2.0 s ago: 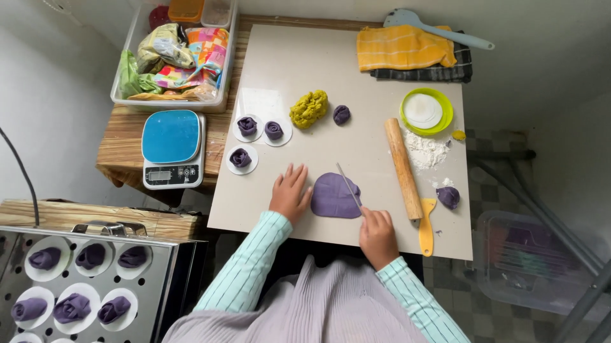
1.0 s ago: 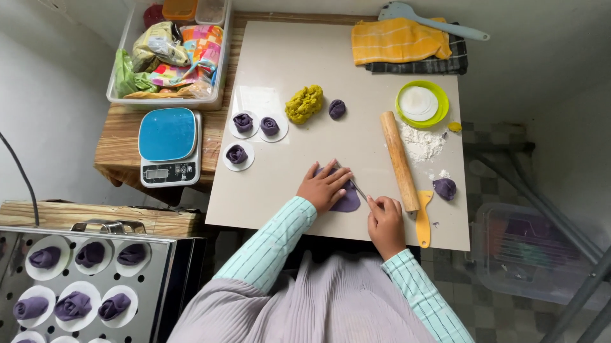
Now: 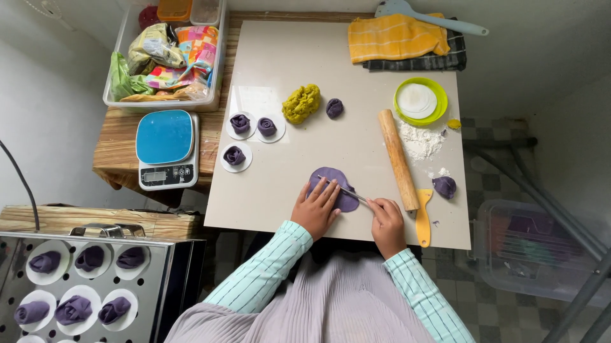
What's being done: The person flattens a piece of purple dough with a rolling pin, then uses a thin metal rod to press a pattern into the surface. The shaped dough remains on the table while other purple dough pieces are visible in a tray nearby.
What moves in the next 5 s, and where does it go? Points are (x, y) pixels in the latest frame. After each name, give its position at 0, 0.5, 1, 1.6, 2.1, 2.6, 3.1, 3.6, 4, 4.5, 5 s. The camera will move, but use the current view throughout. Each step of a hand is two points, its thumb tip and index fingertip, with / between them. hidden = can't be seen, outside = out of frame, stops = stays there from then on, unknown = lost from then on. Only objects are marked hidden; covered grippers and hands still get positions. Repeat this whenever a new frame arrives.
thin metal rod: (345, 191) (345, 185) (352, 179) (346, 192) (349, 192) (348, 185) (347, 174) (346, 186) (346, 197) (346, 195) (346, 188)
left hand: (340, 211)/(340, 186) (346, 205)/(343, 179) (354, 193)/(347, 168) (343, 217)/(334, 187) (351, 221)/(333, 186) (355, 210)/(332, 175) (347, 174)/(327, 152) (345, 201)/(333, 171) (343, 225)/(335, 192) (348, 221)/(334, 189) (342, 209)/(336, 178)
right hand: (379, 208)/(367, 199) (376, 199)/(365, 191) (377, 190)/(365, 182) (373, 193)/(361, 193) (354, 207)/(359, 190) (351, 194)/(357, 174) (350, 174)/(353, 156) (351, 193)/(351, 172) (355, 216)/(354, 192) (350, 213)/(354, 188) (351, 199)/(351, 176)

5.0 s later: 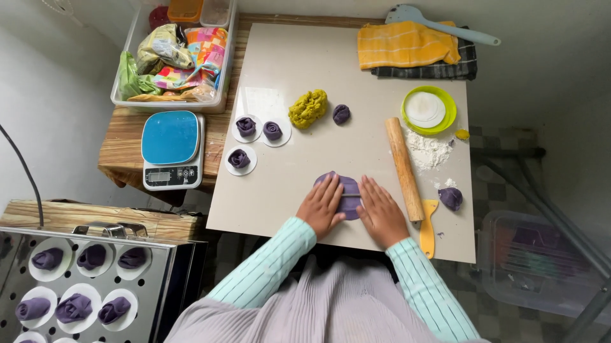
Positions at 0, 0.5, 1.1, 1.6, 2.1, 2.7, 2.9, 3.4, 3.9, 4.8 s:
thin metal rod: (352, 195) (354, 211) (352, 217) (353, 217) (354, 212) (352, 223) (351, 225) (368, 192) (371, 175) (373, 171)
left hand: (347, 217)/(342, 185) (345, 242)/(341, 213) (343, 246)/(340, 221) (345, 239)/(341, 215) (348, 229)/(344, 201) (342, 241)/(338, 217) (342, 248)/(337, 222) (333, 211)/(319, 188) (362, 229)/(344, 184) (321, 205)/(314, 182)
right hand: (356, 207)/(358, 183) (360, 239)/(359, 213) (363, 245)/(360, 222) (364, 249)/(362, 224) (363, 236)/(366, 213) (366, 246)/(361, 227) (366, 246)/(362, 229) (386, 213)/(381, 206) (388, 198)/(389, 188) (446, 200)/(454, 192)

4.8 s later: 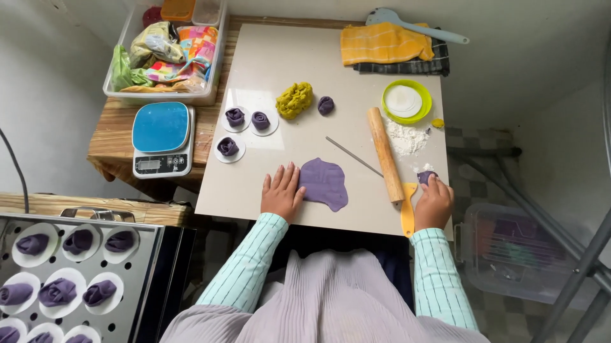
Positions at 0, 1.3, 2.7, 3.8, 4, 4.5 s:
left hand: (305, 188)/(299, 169) (293, 177)/(282, 163) stops

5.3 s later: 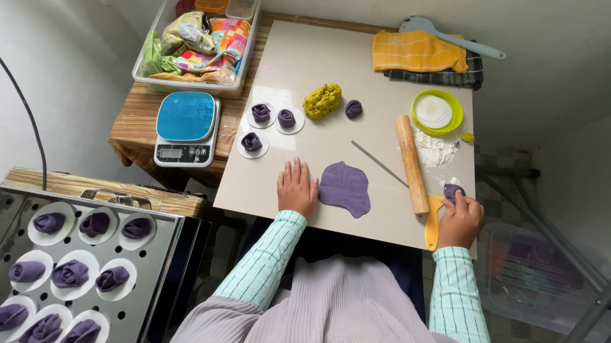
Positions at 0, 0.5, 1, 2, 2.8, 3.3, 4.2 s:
small pinch of purple dough: hidden hidden hidden hidden (482, 207) (463, 209) (370, 178)
right hand: (444, 198)/(458, 194) (455, 196)/(458, 197) (464, 197)/(466, 195) (462, 198)/(458, 199) (473, 209)/(469, 196) (467, 205)/(460, 204) (370, 177)/(367, 178)

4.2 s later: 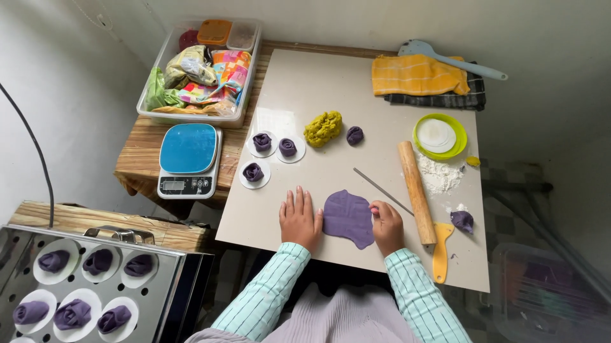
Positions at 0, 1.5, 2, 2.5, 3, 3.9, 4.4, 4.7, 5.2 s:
left hand: (321, 210)/(308, 193) (332, 214)/(319, 191) (331, 210)/(322, 190) stops
right hand: (373, 207)/(370, 208) (369, 210)/(368, 213) (389, 205)/(377, 197) (373, 207)/(373, 205) (373, 205)/(375, 205) (376, 209)/(369, 210) (378, 208)/(371, 211) (370, 207)/(368, 200) (372, 209)/(368, 207)

